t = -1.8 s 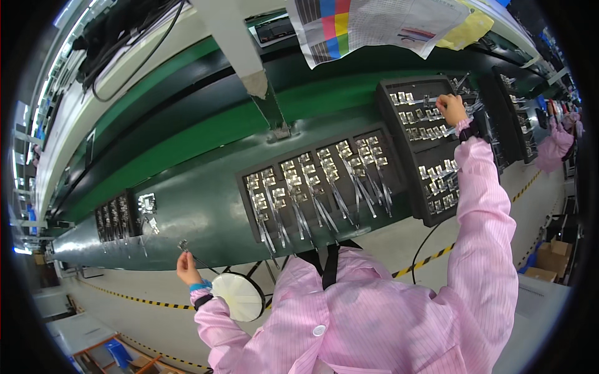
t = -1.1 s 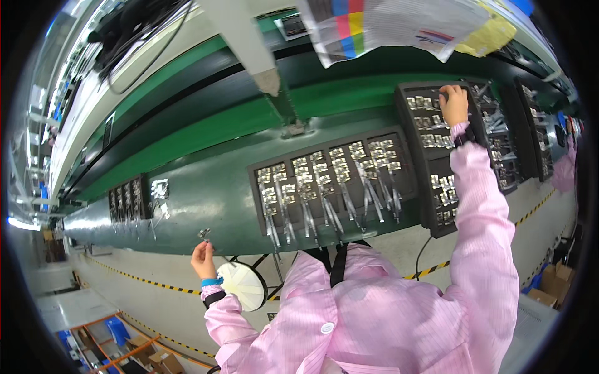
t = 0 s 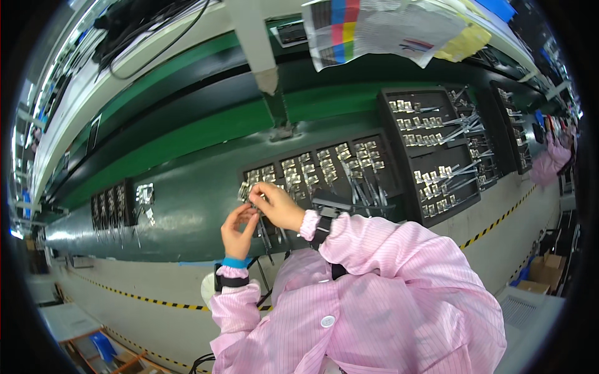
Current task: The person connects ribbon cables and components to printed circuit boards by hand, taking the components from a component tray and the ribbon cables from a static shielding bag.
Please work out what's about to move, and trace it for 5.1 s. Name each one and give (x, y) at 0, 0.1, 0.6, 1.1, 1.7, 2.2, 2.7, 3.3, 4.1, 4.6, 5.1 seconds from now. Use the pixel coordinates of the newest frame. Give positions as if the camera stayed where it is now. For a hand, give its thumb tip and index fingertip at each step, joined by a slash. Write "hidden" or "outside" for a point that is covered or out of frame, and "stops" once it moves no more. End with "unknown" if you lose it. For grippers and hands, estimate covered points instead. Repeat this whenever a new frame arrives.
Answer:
metal component with ribbon cable: (245, 193) (279, 157) (424, 111) (418, 108) hidden hidden hidden hidden hidden hidden hidden
metal component with ribbon cable: (152, 222) (152, 222) (152, 222) (152, 222) (152, 222) (152, 222) (152, 219) (159, 224) (164, 234) stops
left hand: (254, 215)/(251, 207) (242, 218)/(238, 208) (214, 246)/(212, 241) (208, 258)/(206, 253) (153, 243)/(147, 240) (157, 227)/(152, 223) (166, 234)/(161, 229) (168, 238)/(164, 232) (171, 242)/(169, 237) (181, 234)/(176, 228) (182, 232)/(178, 228)
right hand: (254, 194)/(255, 193) (293, 164)/(291, 164) (432, 113)/(431, 112) (422, 110)/(422, 105) (371, 160)/(368, 151) (229, 265)/(230, 257) (181, 262)/(183, 259) (185, 243)/(186, 244) (183, 237)/(184, 236) (194, 241)/(195, 236) (197, 244)/(197, 239)

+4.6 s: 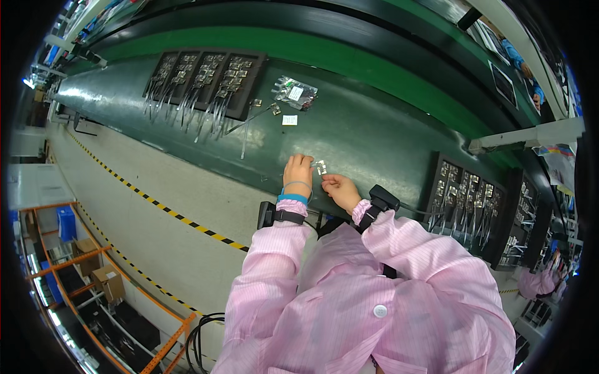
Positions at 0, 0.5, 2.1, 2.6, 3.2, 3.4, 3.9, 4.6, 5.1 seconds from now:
metal component with ribbon cable: (320, 167) (321, 166) (383, 159) (473, 207) (475, 218) (481, 223) (497, 237) (532, 204) (522, 190)
metal component with ribbon cable: (275, 109) (275, 109) (275, 109) (275, 109) (266, 113) (270, 115) (275, 122) (318, 196) (386, 219)
metal component with ribbon cable: (256, 104) (256, 104) (256, 104) (256, 104) (257, 108) (263, 109) (263, 119) (334, 187) (413, 207)
left hand: (311, 168)/(312, 159) (315, 168)/(314, 160) (220, 155)/(218, 150) (248, 126)/(244, 120) (246, 137)/(246, 133) (245, 136)/(247, 131) (256, 141)/(252, 133) (298, 213)/(283, 200) (363, 237)/(350, 225)
right hand: (323, 185)/(322, 178) (326, 191)/(324, 183) (381, 167)/(376, 168) (468, 215)/(467, 210) (474, 227)/(474, 224) (476, 232)/(475, 228) (494, 243)/(493, 238) (533, 213)/(533, 213) (526, 195)/(526, 193)

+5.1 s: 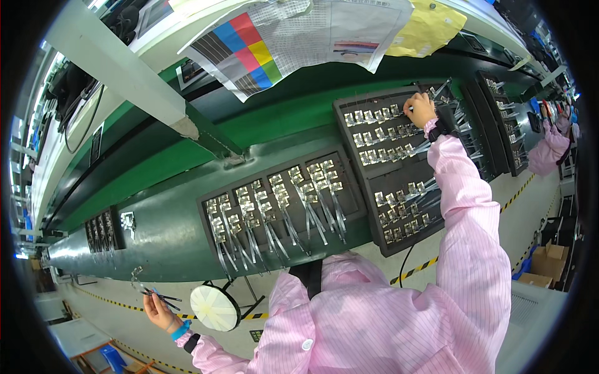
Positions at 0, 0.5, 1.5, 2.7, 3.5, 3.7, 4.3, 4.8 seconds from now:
metal component with ribbon cable: (139, 284) (176, 250) (308, 157) (402, 111) stops
metal component with ribbon cable: (137, 275) (164, 258) (172, 266) (188, 258) (247, 246) (393, 171) (377, 182) (378, 184)
left hand: (153, 296)/(146, 291) (184, 280)/(176, 272) (188, 274)/(184, 268) (201, 277)/(198, 273) (193, 276)/(189, 268) (188, 276)/(185, 271) (196, 279)/(194, 275) (199, 279)/(197, 275)
right hand: (408, 110)/(406, 108) (210, 290)/(212, 282) (324, 196)/(324, 188) (245, 270)/(240, 257) (283, 243)/(279, 233) (407, 176)/(406, 173) (391, 184)/(389, 180) (392, 184)/(391, 181)

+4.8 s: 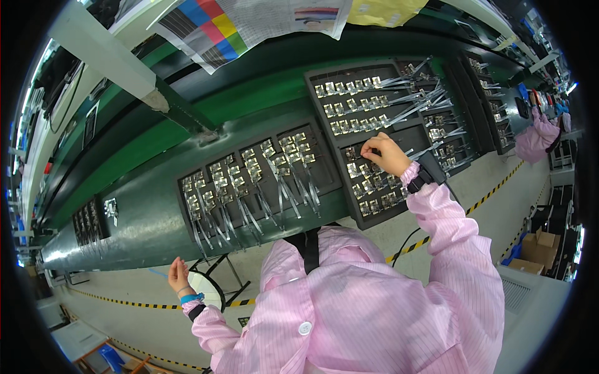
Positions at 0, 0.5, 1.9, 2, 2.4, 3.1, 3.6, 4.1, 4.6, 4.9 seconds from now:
metal component with ribbon cable: (352, 154) (399, 112) hidden hidden hidden hidden hidden hidden hidden hidden
black four-compartment foam tray of components: (90, 223) (90, 223) (90, 223) (90, 223) (90, 223) (90, 223) (92, 218) (88, 228) (87, 237) (84, 237)
left hand: (179, 261)/(177, 257) (180, 264)/(178, 260) (174, 261)/(171, 258) (164, 266)/(159, 262) (121, 293)/(127, 278) (132, 281)/(141, 274) (154, 280)/(157, 275) (152, 286)/(157, 282) (151, 291)/(155, 287) (145, 287)/(148, 283)
right hand: (367, 155)/(367, 152) (411, 112)/(411, 110) (264, 272)/(265, 268) (247, 278)/(248, 274) (202, 268)/(204, 265) (160, 275)/(166, 273) (116, 219)/(123, 212) (107, 226)/(113, 223) (111, 234)/(114, 223) (117, 230)/(119, 219)

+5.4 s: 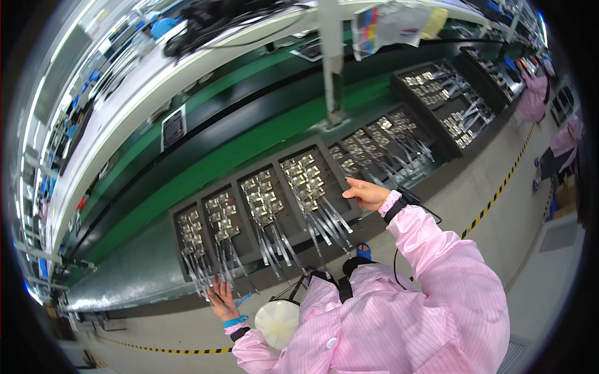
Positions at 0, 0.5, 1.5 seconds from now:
black four-compartment foam tray of components: (260, 208) (261, 211) (250, 225)
left hand: (203, 293)/(207, 280) (177, 270)/(190, 264) (210, 270)/(211, 269)
right hand: (342, 192)/(334, 179) (363, 203)/(367, 184) (368, 186)/(372, 183)

